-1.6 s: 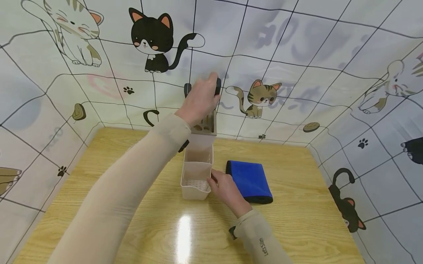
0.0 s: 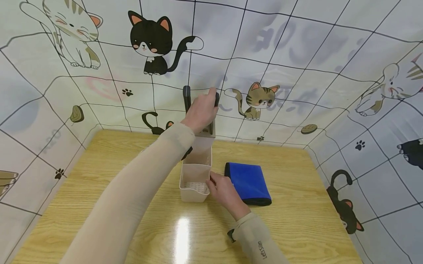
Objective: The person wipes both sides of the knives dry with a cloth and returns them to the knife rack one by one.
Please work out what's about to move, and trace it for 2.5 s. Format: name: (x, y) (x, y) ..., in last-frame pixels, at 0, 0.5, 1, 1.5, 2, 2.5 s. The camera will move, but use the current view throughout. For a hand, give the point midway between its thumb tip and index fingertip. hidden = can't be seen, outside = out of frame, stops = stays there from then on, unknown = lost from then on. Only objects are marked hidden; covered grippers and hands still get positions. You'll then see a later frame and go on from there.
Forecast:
left hand: (218, 101) (218, 104) (219, 106) (218, 103) (212, 114) (200, 127)

